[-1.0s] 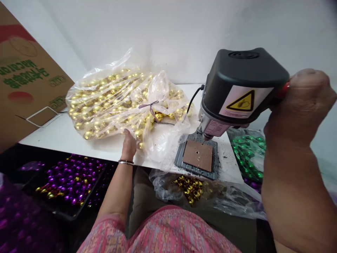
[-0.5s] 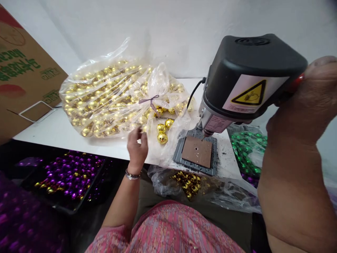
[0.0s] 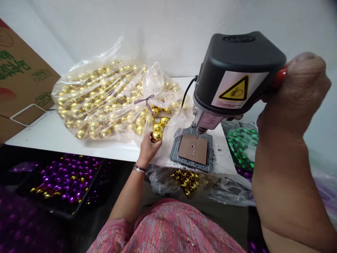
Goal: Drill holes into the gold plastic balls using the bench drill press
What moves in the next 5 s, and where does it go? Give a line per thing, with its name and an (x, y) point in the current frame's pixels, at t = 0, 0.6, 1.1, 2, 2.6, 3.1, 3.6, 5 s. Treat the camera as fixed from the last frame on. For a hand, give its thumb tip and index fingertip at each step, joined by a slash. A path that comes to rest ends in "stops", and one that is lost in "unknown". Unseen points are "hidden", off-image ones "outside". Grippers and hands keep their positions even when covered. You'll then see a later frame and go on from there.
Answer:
drill press lever with red knob: (280, 77) (277, 76) (281, 75) (255, 154) (237, 152) (274, 107) (276, 108) (276, 96)
gold plastic ball: (156, 137) (181, 142) (192, 140) (198, 144) (199, 144) (197, 147) (197, 199) hidden
gold plastic ball: (157, 128) (157, 128) (157, 128) (157, 128) (157, 128) (157, 128) (157, 128) (194, 142)
left hand: (160, 141)/(154, 133) (183, 144)/(180, 137) (194, 144)/(190, 136) (196, 150)/(194, 135) (197, 149)/(196, 139) (196, 152)/(194, 138) (171, 131)/(171, 125) (196, 150)/(194, 135)
right hand: (310, 53)/(282, 76) (310, 50)/(278, 74) outside/(283, 72) (252, 140)/(243, 140) (233, 150)/(232, 145) (299, 90)/(267, 112) (302, 86)/(267, 106) (297, 69)/(277, 96)

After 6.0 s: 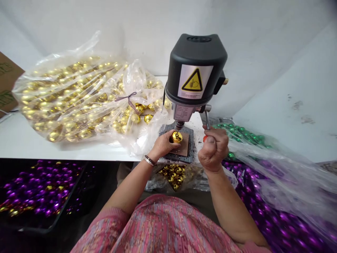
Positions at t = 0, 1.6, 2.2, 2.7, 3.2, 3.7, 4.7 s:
drill press lever with red knob: (207, 140) (228, 76) (230, 74) (231, 76) (232, 77) (232, 74) (228, 73)
gold plastic ball: (177, 138) (184, 143) (186, 174) hidden hidden hidden hidden
gold plastic ball: (149, 119) (149, 119) (149, 119) (150, 117) (143, 124) (164, 142) (169, 143)
left hand: (178, 145)/(177, 132) (167, 145)/(169, 138) (191, 178)/(195, 165) (149, 119)/(149, 114) (140, 121)/(145, 117) (160, 136)/(165, 140) (170, 148)/(172, 137)
right hand: (207, 139)/(203, 132) (240, 53)/(225, 75) (244, 55)/(225, 76) unknown

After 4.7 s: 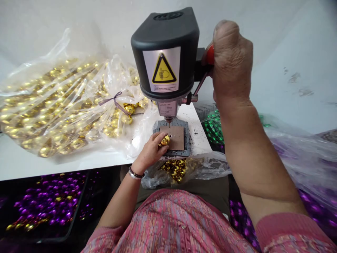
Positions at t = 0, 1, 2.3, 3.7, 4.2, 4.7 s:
drill press lever with red knob: (210, 55) (211, 53) (198, 133) (211, 60) stops
gold plastic ball: (164, 140) (166, 132) (171, 134) hidden hidden hidden
left hand: (165, 145)/(166, 133) (170, 135)/(165, 126) (173, 140)/(171, 127) (95, 128)/(84, 126) (98, 126)/(95, 125) (127, 126)/(130, 117)
right hand: (223, 19)/(214, 51) outside/(213, 53) (197, 133)/(191, 126) (222, 37)/(209, 65) unknown

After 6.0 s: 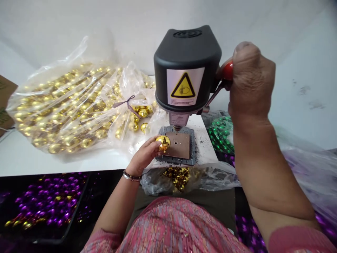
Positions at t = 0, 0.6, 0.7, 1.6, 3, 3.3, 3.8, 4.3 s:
drill press lever with red knob: (228, 70) (228, 70) (227, 71) (214, 144) (227, 114) (226, 115) (224, 118) (236, 116)
gold plastic ball: (163, 143) (173, 137) (174, 137) (177, 141) hidden hidden hidden hidden
gold plastic ball: (145, 128) (145, 128) (145, 128) (145, 128) (145, 129) (148, 128) (160, 138) (174, 140)
left hand: (162, 141)/(164, 138) (177, 140)/(175, 134) (178, 142)/(175, 133) (179, 147)/(177, 134) (145, 126)/(143, 123) (154, 128)/(149, 126) (160, 138)/(159, 128) (177, 143)/(174, 133)
right hand: (242, 39)/(230, 73) (236, 38)/(231, 70) (236, 40)/(231, 70) (206, 137)/(207, 138) (226, 98)/(224, 112) (224, 102)/(222, 114) (225, 105)/(219, 116) (223, 105)/(216, 114)

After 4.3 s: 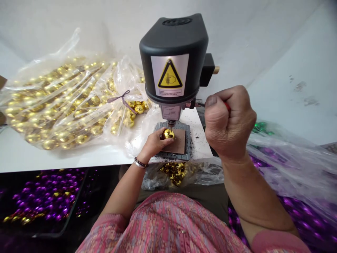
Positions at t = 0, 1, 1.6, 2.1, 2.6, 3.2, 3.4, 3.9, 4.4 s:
drill press lever with red knob: (224, 108) (209, 137) (204, 139) (219, 92) (217, 98) (214, 104) (213, 106) (213, 107) (216, 105)
gold plastic ball: (168, 136) (173, 136) (173, 136) (175, 156) hidden hidden hidden hidden hidden
gold plastic ball: hidden hidden hidden hidden hidden (124, 123) (130, 128) (146, 135) (166, 134)
left hand: (172, 139)/(169, 129) (175, 143)/(174, 131) (176, 143)/(174, 132) (165, 145)/(167, 135) (129, 125)/(128, 117) (127, 127)/(126, 121) (133, 131)/(130, 124) (145, 132)/(147, 124) (171, 135)/(168, 129)
right hand: (211, 97)/(206, 107) (198, 133)/(196, 132) (197, 136)/(196, 131) (229, 66)/(213, 90) (225, 77)/(211, 96) (222, 87)/(209, 101) (220, 90)/(209, 104) (221, 92)/(209, 104) (219, 89)/(209, 103)

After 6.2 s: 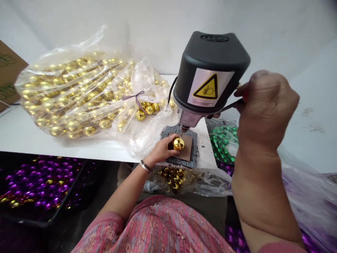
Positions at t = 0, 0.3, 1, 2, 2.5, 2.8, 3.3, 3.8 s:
drill press lever with red knob: (247, 97) (250, 92) (249, 94) (247, 101) (246, 104) (247, 105) (247, 108) (226, 147)
gold plastic ball: (179, 144) (179, 173) hidden hidden hidden hidden hidden hidden
gold plastic ball: (141, 115) (141, 115) (146, 119) (166, 139) (172, 141) (176, 140) (180, 140) (179, 141)
left hand: (178, 152)/(181, 137) (167, 152)/(171, 141) (149, 122)/(148, 113) (167, 141)/(166, 131) (174, 147)/(170, 134) (177, 146)/(177, 134) (180, 147)/(182, 135) (181, 147)/(183, 138)
right hand: (260, 74)/(239, 97) (262, 72)/(236, 87) (264, 76)/(239, 90) (265, 79)/(249, 99) (257, 82)/(247, 104) (259, 84)/(249, 105) (268, 86)/(247, 105) (223, 140)/(216, 143)

